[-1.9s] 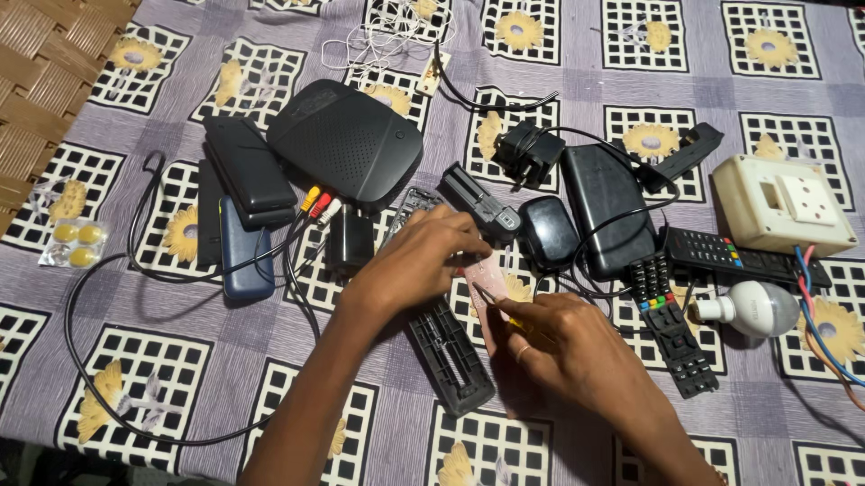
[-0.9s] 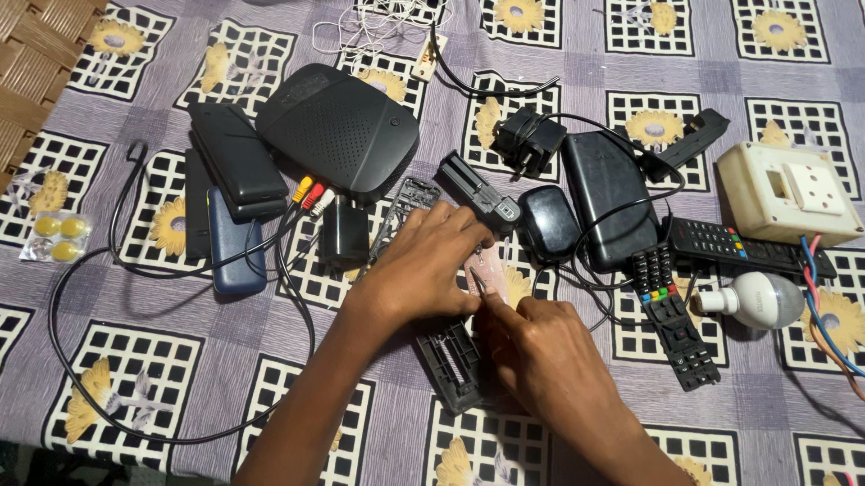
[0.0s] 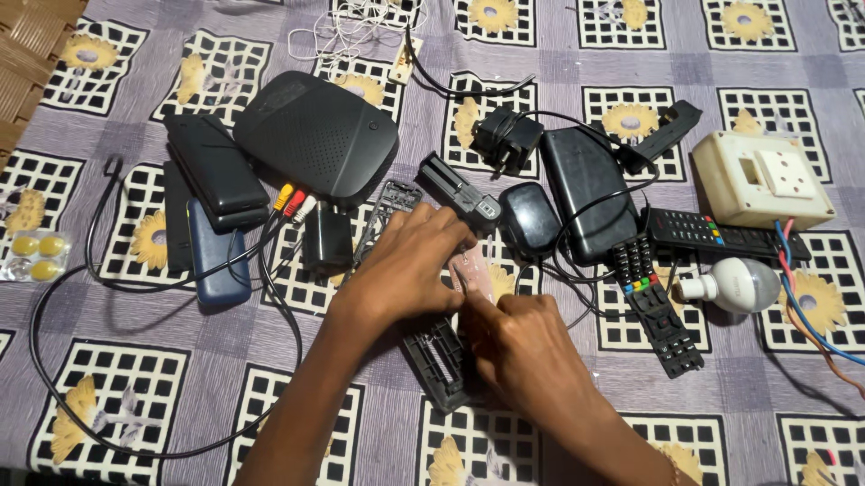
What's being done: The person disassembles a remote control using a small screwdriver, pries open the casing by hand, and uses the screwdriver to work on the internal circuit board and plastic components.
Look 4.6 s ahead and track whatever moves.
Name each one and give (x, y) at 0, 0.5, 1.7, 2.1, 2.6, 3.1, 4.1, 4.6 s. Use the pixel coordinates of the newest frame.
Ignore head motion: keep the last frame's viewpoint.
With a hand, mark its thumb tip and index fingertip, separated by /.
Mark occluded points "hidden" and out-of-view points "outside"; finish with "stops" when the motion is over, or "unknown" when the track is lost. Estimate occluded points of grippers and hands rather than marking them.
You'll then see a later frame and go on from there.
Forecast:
small yellow screwdriver: (468, 290) (468, 298) (480, 312) (507, 284) (552, 402) (537, 401) (516, 380) (515, 378)
left hand: (458, 307)/(468, 242) (460, 312)/(468, 242) (457, 309)/(465, 244) (461, 314)/(469, 240) (473, 306)/(474, 236) stops
right hand: (481, 344)/(466, 308) (490, 348)/(472, 316) (482, 338)/(476, 326) (518, 312)/(503, 276) (551, 429)/(545, 376) (539, 430)/(534, 375) (526, 422)/(520, 383) (526, 438)/(520, 383)

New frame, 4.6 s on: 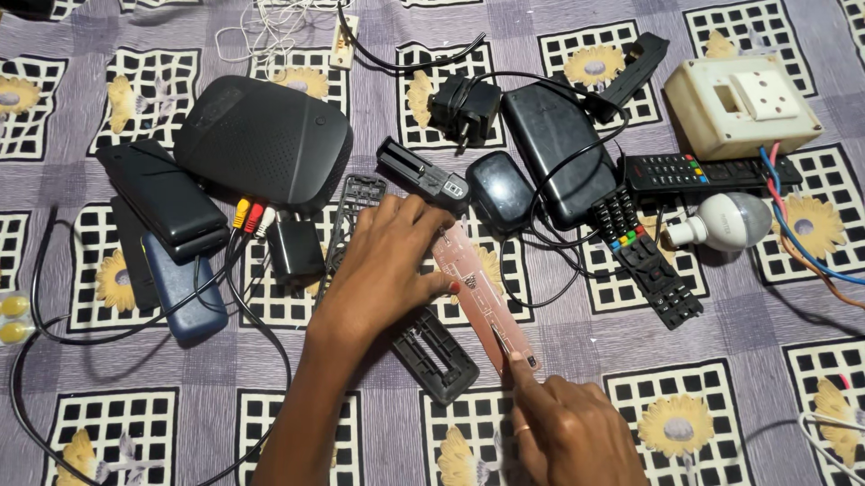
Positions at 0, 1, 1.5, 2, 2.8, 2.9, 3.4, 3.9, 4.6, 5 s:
small yellow screwdriver: (508, 354) (507, 351) (507, 354) (507, 355) (503, 345) (500, 340) (495, 333) (526, 354) (508, 323) (506, 320)
right hand: (527, 410)/(515, 358) (532, 413)/(519, 360) (535, 407)/(517, 362) (537, 412)/(517, 354) (530, 402)/(512, 352) (534, 393)/(510, 348) (529, 395)/(509, 345) (536, 388)/(520, 324) (541, 387)/(518, 326) (534, 380)/(517, 324)

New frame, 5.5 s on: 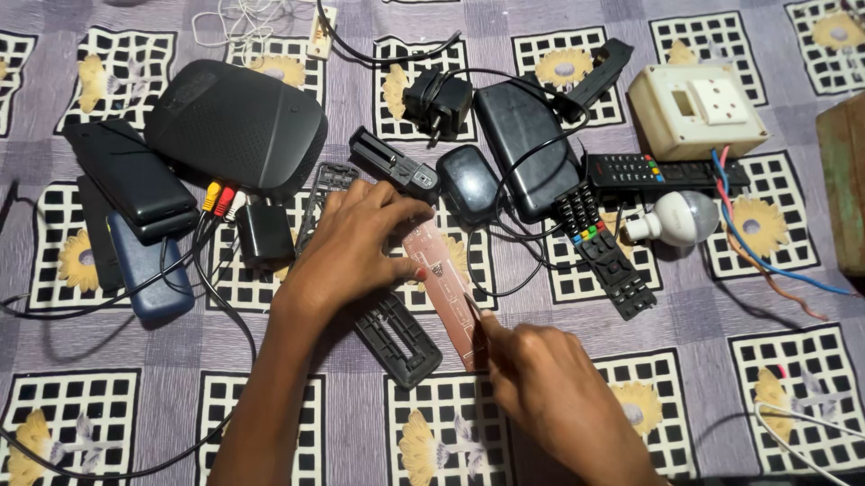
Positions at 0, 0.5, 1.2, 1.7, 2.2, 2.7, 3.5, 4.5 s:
small yellow screwdriver: (477, 315) (477, 314) (478, 317) (471, 303) (473, 307) (465, 300) (465, 302) (475, 287)
left hand: (421, 292)/(421, 215) (423, 290)/(425, 214) (421, 291)/(423, 218) (423, 293)/(423, 218) (423, 292)/(425, 219) (422, 293)/(426, 216) (419, 291)/(420, 217) (348, 301)/(343, 239)
right hand: (502, 370)/(486, 321) (514, 372)/(482, 323) (512, 376)/(484, 311) (501, 372)/(482, 310) (501, 365)/(481, 302) (492, 350)/(484, 336) (487, 349)/(472, 310) (497, 336)/(488, 290)

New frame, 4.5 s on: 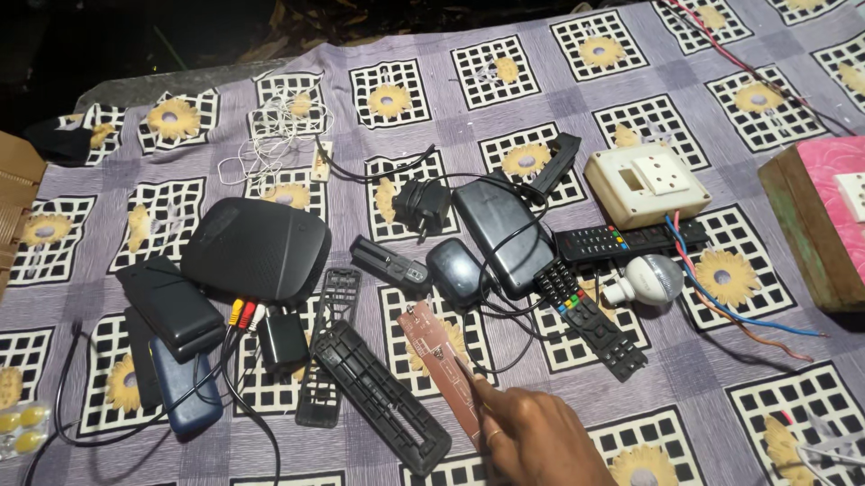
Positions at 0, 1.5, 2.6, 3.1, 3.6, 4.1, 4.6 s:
small yellow screwdriver: (469, 375) (420, 326) (595, 203) (644, 179) (653, 174) (454, 347) hidden
black remote control: (626, 240) (626, 240) (626, 240) (626, 240) (615, 233) (352, 229) (261, 218)
black remote back casing: (381, 397) (381, 397) (381, 397) (381, 397) (381, 397) (381, 397) (399, 315)
left hand: (342, 411)/(334, 348) (291, 299)/(254, 211) (477, 253)/(490, 216) (585, 171)/(594, 161) (601, 267)/(577, 229) (340, 275)/(351, 255) (279, 263)/(295, 231)
right hand: (496, 425)/(483, 376) (414, 342)/(422, 315) (579, 205)/(588, 195) (635, 190)/(633, 187) (645, 183)/(640, 178) (450, 370)/(452, 344) (405, 369)/(398, 313)

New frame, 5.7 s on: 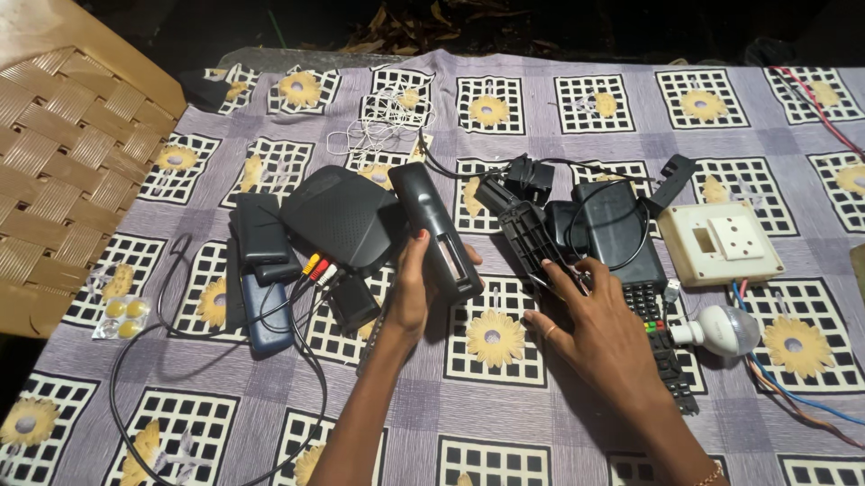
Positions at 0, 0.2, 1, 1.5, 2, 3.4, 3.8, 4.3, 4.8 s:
small yellow screwdriver: hidden hidden (534, 301) (532, 310) (531, 311) (540, 317) (544, 319) (542, 313) (530, 306)
black remote control: (434, 231) (438, 238) (446, 250) (449, 256) (449, 256) (449, 254) (448, 254) (447, 253) (441, 252)
black remote back casing: (537, 248) (532, 264) (545, 269) stops
pink-brown circuit board: hidden (574, 288) (597, 294) stops
black battery charger: (497, 198) (514, 204) stops
left hand: (423, 230)/(451, 236) (463, 249)/(456, 232) (490, 283)/(469, 255) (486, 285)/(463, 257) (496, 285)/(469, 253) stops
right hand: (525, 322)/(548, 260) (533, 323)/(550, 271) (543, 321)/(535, 303) (539, 326)/(538, 313) (535, 327)/(540, 312) (545, 331)/(543, 323) (546, 330)/(545, 321) (551, 325)/(544, 317) (539, 337)/(541, 335)

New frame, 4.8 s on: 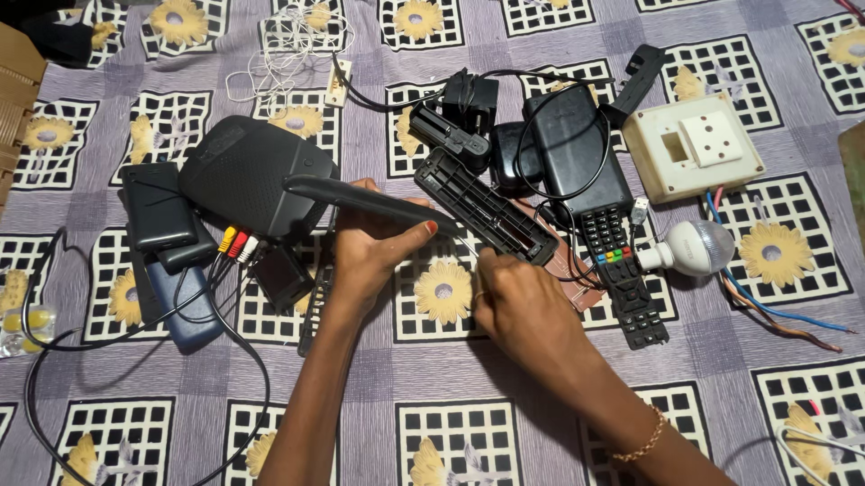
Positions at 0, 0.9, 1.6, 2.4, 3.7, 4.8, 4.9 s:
small yellow screwdriver: (474, 251) (484, 262) (482, 254) (483, 272) (476, 260) (475, 252) (473, 253)
black remote control: (372, 205) (384, 221) (382, 220) (386, 218) (384, 220) (384, 224) (381, 227)
left hand: (432, 228)/(398, 204) (439, 222)/(419, 200) (429, 210)/(414, 196) (422, 213)/(425, 206) (438, 217)/(418, 206) stops
right hand: (487, 283)/(490, 281) (478, 267)/(488, 272) (481, 257)/(488, 273) (481, 276)/(479, 295) (476, 271)/(478, 273) (468, 263)/(486, 282) (468, 261)/(482, 284)

